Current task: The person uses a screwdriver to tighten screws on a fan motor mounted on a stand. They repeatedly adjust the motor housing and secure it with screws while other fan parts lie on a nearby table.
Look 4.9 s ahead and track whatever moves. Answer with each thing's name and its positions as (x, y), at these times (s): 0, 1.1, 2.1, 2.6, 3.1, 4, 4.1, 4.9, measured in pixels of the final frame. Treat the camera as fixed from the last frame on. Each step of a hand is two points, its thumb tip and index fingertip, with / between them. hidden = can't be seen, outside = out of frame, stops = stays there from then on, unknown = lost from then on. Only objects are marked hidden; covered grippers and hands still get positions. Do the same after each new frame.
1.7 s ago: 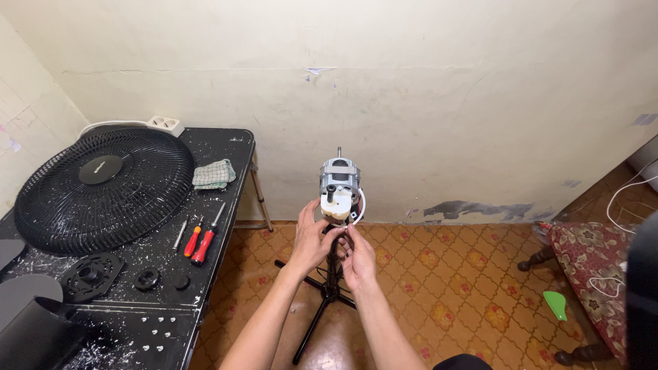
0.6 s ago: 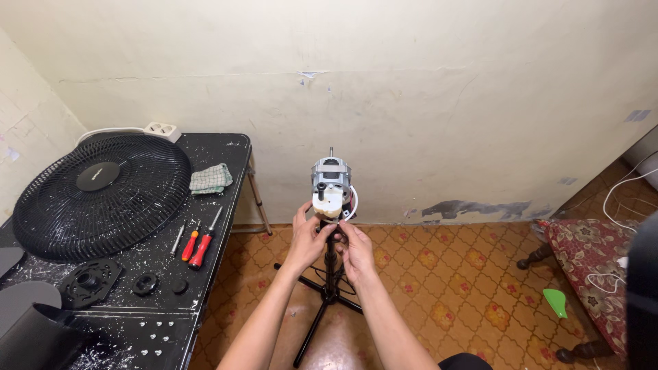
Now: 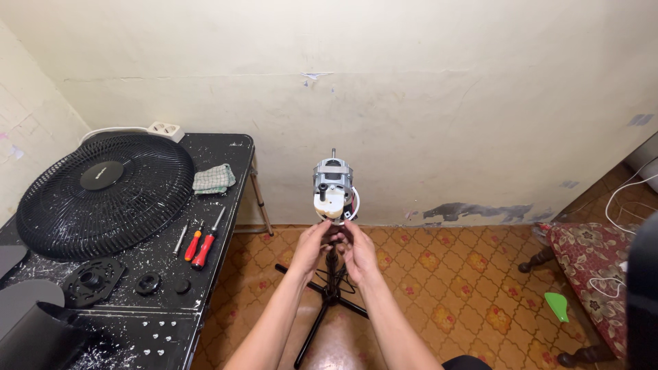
small red and orange screwdriver: (194, 242) (194, 242) (194, 242) (193, 237) (198, 211) (317, 221) (318, 219) (340, 234)
left hand: (327, 224)/(333, 227) (331, 220)/(326, 217) (224, 228)/(219, 231) (196, 243)/(187, 244) (198, 214)/(197, 208) (314, 221)/(325, 216) (315, 221)/(326, 214) (323, 228)/(326, 217)
right hand: (350, 223)/(343, 224) (344, 223)/(339, 223) (351, 221)/(348, 220) (351, 221)/(347, 221) (352, 221)/(347, 221) (356, 220)/(357, 216) (344, 228)/(349, 219) (342, 247)/(345, 224)

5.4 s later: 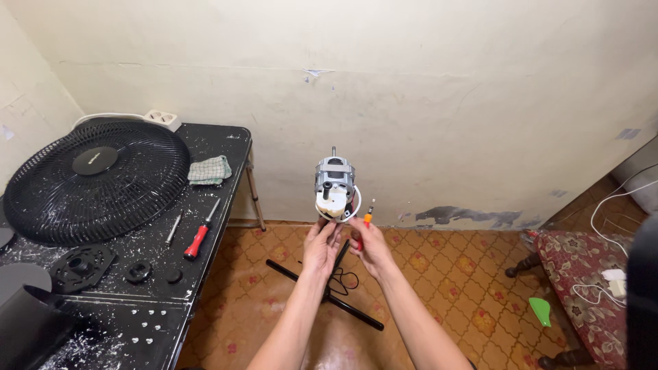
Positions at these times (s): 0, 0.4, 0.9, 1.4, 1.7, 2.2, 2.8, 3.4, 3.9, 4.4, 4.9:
small red and orange screwdriver: (365, 223) (357, 214) (357, 216) (352, 239) (350, 239) (347, 240) (347, 237) (347, 233) (345, 236) (345, 238) (342, 233)
right hand: (352, 221)/(352, 225) (344, 209)/(347, 219) (345, 213)/(341, 216) (346, 240)/(350, 234) (344, 238)/(348, 232) (344, 241)/(347, 234) (341, 239)/(345, 234) (341, 234)/(345, 231) (338, 237)/(342, 232) (340, 236)/(331, 235) (339, 237)/(337, 228)

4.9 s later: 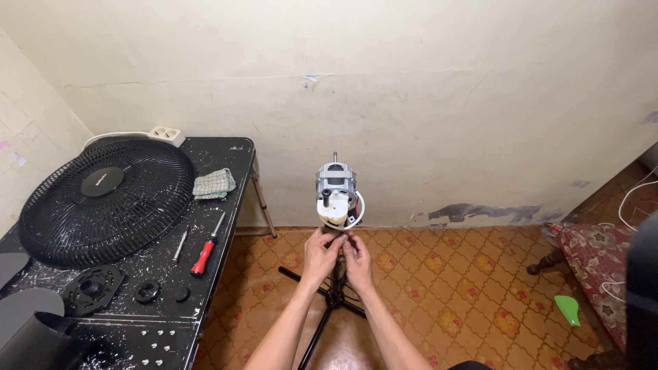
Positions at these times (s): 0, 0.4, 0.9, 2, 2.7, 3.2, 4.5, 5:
left hand: (342, 237)/(342, 231) (341, 234)/(336, 230) (331, 226)/(324, 212) (343, 231)/(345, 222) (346, 237)/(333, 221) (352, 247)/(349, 234) stops
right hand: (347, 243)/(344, 234) (343, 249)/(348, 242) (336, 247)/(336, 239) (348, 250)/(358, 248) (361, 243)/(357, 244) (360, 241)/(358, 243) (345, 253)/(353, 251) (343, 257)/(354, 250)

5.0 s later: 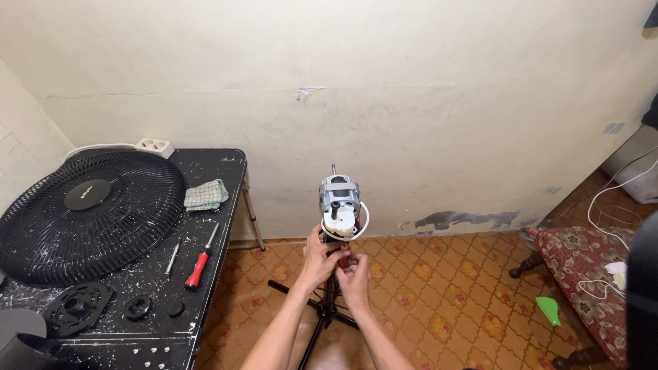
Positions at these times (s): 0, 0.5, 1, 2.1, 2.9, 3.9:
left hand: (346, 253)/(344, 244) (347, 252)/(344, 244) (346, 254)/(345, 244) (343, 235)/(337, 220) (343, 237)/(344, 221) (342, 238)/(345, 225)
right hand: (338, 265)/(349, 258) (344, 262)/(344, 256) (343, 263)/(344, 255) (337, 256)/(344, 255) (339, 260)/(348, 256) (341, 250)/(333, 253)

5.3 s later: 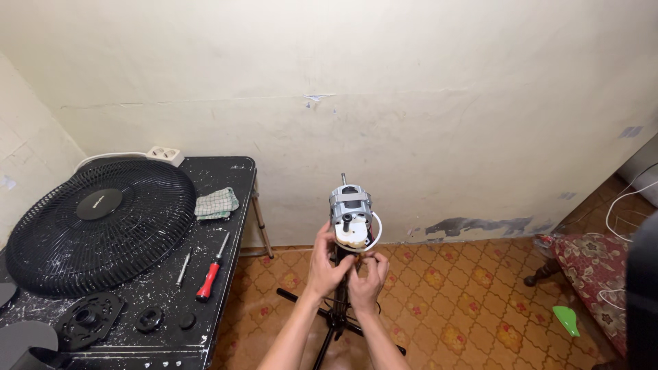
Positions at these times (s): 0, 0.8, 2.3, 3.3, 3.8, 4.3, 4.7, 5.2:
left hand: (348, 257)/(339, 238) (359, 255)/(352, 252) (358, 258)/(357, 247) (355, 252)/(357, 246) (357, 252)/(359, 249) (356, 247)/(358, 242) (356, 238)/(346, 231) (351, 238)/(346, 234)
right hand: (351, 261)/(361, 261) (354, 265)/(366, 258) (355, 271)/(360, 265) (359, 266)/(358, 257) (355, 267)/(354, 265) (354, 266)/(358, 260) (345, 263)/(351, 257) (342, 259)/(347, 265)

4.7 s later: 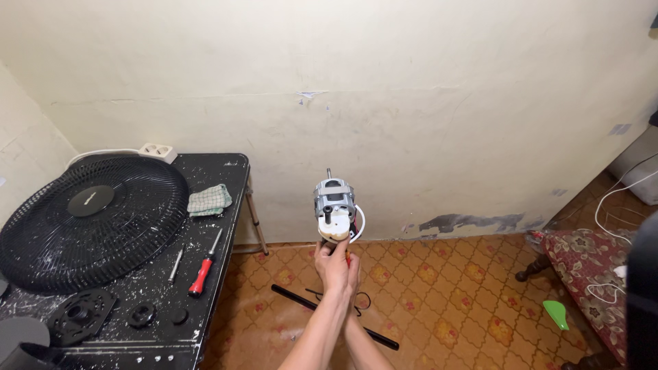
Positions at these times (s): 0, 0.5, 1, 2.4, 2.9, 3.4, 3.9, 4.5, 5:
small red and orange screwdriver: (349, 257) (344, 257) (346, 260) (348, 285) (277, 284) (179, 263) (193, 262) (188, 263) (184, 262)
left hand: (347, 235)/(338, 229) (342, 236)/(338, 231) (338, 242)/(332, 230) (342, 301)/(333, 279) (278, 297)/(273, 284) (184, 271)/(176, 270) (194, 267)/(185, 268) (169, 272)/(174, 267) (185, 268)/(177, 265)
right hand: (337, 260)/(344, 255) (335, 256)/(339, 262) (340, 257)/(343, 255) (346, 276)/(347, 279) (349, 244)/(363, 222) (333, 230)/(346, 192) stops

